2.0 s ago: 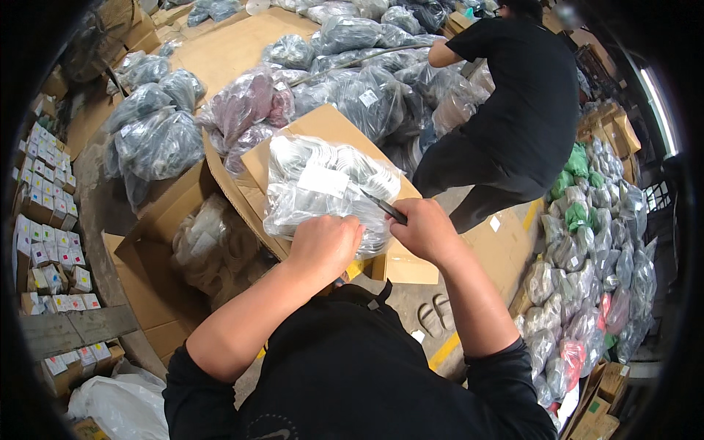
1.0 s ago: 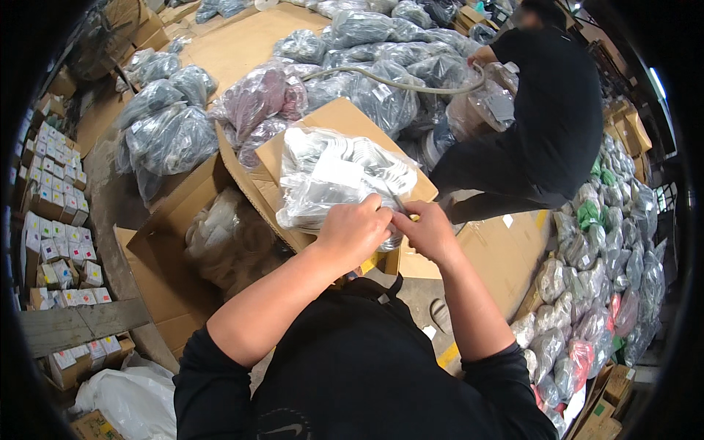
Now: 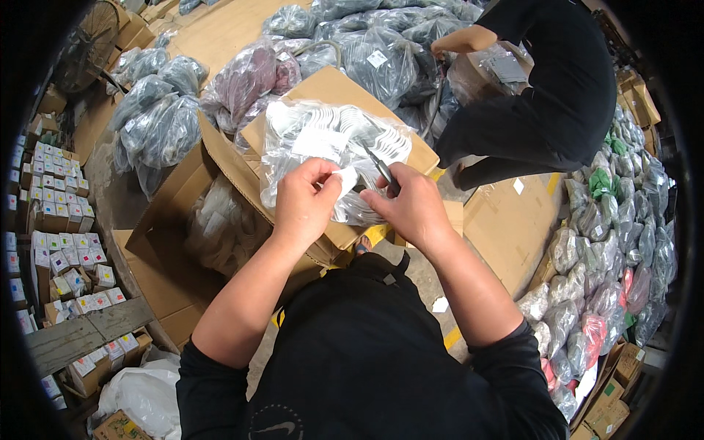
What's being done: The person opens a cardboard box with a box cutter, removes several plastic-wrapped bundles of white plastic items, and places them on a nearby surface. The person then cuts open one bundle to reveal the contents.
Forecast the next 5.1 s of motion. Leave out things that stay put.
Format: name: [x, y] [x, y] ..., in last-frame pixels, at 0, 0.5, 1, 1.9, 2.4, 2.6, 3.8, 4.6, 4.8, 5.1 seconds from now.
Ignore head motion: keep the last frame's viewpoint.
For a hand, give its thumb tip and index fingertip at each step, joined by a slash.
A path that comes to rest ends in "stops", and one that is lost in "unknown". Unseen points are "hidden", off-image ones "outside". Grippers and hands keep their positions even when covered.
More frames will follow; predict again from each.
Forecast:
black box cutter: [382, 169] [395, 178] [392, 178] [374, 178] [395, 168] [405, 166] [440, 178] [405, 241] [410, 240] [399, 246]
curved white plastic piece: hidden hidden hidden hidden hidden hidden hidden [373, 175] [378, 175] [369, 202]
clear bag of white plastic pieces: [333, 159] [317, 162] [321, 158] [321, 154] [306, 165] [300, 164] [292, 166] [298, 166] stops
left hand: [340, 179]/[340, 177] [359, 204]/[363, 182] [368, 218]/[366, 202] [366, 217]/[365, 200] [369, 213]/[366, 194] [374, 214]/[372, 197] [365, 203]/[361, 185] [359, 153]/[352, 153] [360, 179]/[347, 196] [360, 195]/[357, 211]
right hand: [373, 196]/[390, 191] [384, 191]/[386, 193] [386, 201]/[389, 191] [386, 198]/[394, 190] [384, 192]/[399, 199] [391, 191]/[404, 198] [426, 200]/[426, 197] [413, 249]/[417, 237] [407, 251]/[414, 238] [388, 250]/[399, 240]

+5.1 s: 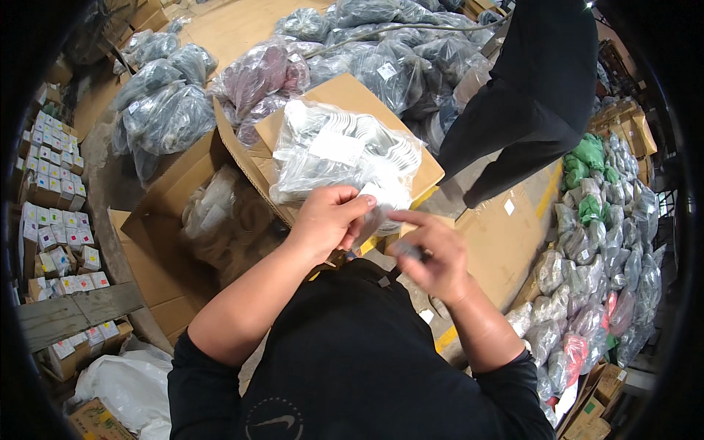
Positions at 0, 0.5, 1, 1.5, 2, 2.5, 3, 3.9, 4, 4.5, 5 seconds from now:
black box cutter: [407, 251] [420, 176] [416, 130] [400, 138] [375, 170] [379, 199] [409, 159] [396, 168] [397, 175] [394, 176] [473, 187]
curved white plastic piece: [381, 207] [344, 152] [346, 104] [326, 113] [327, 134] [341, 128] [356, 134] [339, 155] [351, 155] [344, 161] [297, 154]
left hand: [373, 199]/[368, 215] [319, 156]/[320, 171] [295, 124]/[307, 130] [270, 130]/[294, 126] [281, 121]/[292, 136] [316, 144]/[301, 118] [249, 130]/[261, 134] [242, 134]/[252, 128] [268, 150]/[261, 122] [354, 203]/[346, 122] [282, 157]/[295, 118]
right hand: [396, 253]/[408, 245] [407, 161]/[387, 166] [370, 132]/[362, 126] [387, 104]/[367, 117] [377, 106]/[351, 144] [370, 138]/[373, 150] [364, 164]/[373, 167] [368, 162]/[364, 170] [382, 146]/[374, 164] [382, 150]/[364, 172] [475, 183]/[463, 191]

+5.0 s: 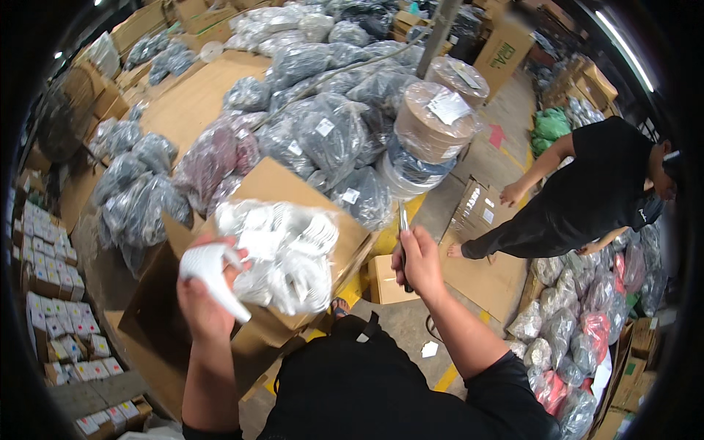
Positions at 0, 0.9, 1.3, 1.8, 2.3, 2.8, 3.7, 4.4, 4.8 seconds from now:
black box cutter: [404, 236] [425, 354] [418, 378] hidden hidden hidden hidden hidden hidden
curved white plastic piece: [209, 273] [207, 327] [204, 322] [230, 263] [260, 237] [261, 214] [371, 132] [392, 180] [407, 222]
left hand: [189, 287]/[208, 235] [187, 346]/[210, 282] [182, 344]/[209, 276] [214, 281]/[229, 223] [246, 248]/[251, 206] [253, 222]/[254, 186] [383, 119]/[348, 127] [407, 184]/[373, 167] [422, 225]/[390, 203]
right hand: [404, 232]/[396, 243] [425, 359]/[422, 349] [412, 370]/[409, 364] [405, 319]/[409, 323] [420, 308]/[421, 307] [433, 251]/[434, 252] [448, 118]/[451, 129] [467, 120]/[462, 125] [448, 113]/[445, 117]

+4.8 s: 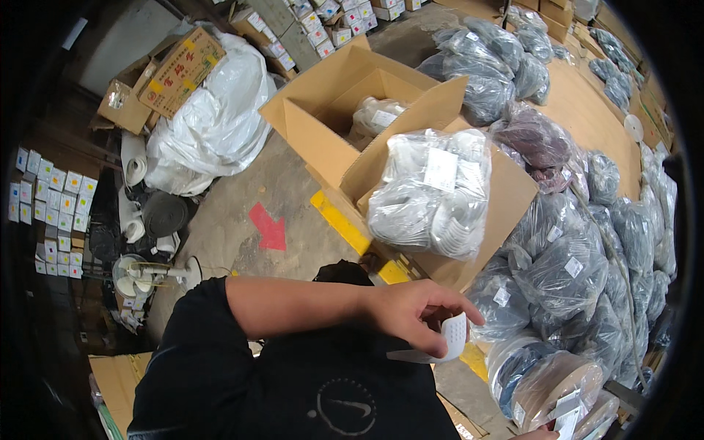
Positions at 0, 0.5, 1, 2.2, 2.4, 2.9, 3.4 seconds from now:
curved white plastic piece: [449, 339] [309, 268] [251, 234] [262, 200] [262, 199] [313, 269] [448, 304]
white envelope: [568, 420] [555, 415] [326, 340] [314, 316] [320, 336] [430, 427] outside
left hand: [439, 355]/[476, 322] [293, 272]/[332, 267] [246, 224]/[270, 251] [261, 188]/[281, 205] [263, 185]/[280, 205] [309, 272]/[332, 279] [448, 312]/[453, 303]
right hand: [560, 415]/[558, 411] [531, 419]/[534, 410] [319, 345]/[331, 346] [306, 321]/[318, 321] [312, 337]/[322, 337] [419, 414]/[418, 415] [531, 432]/[528, 433]

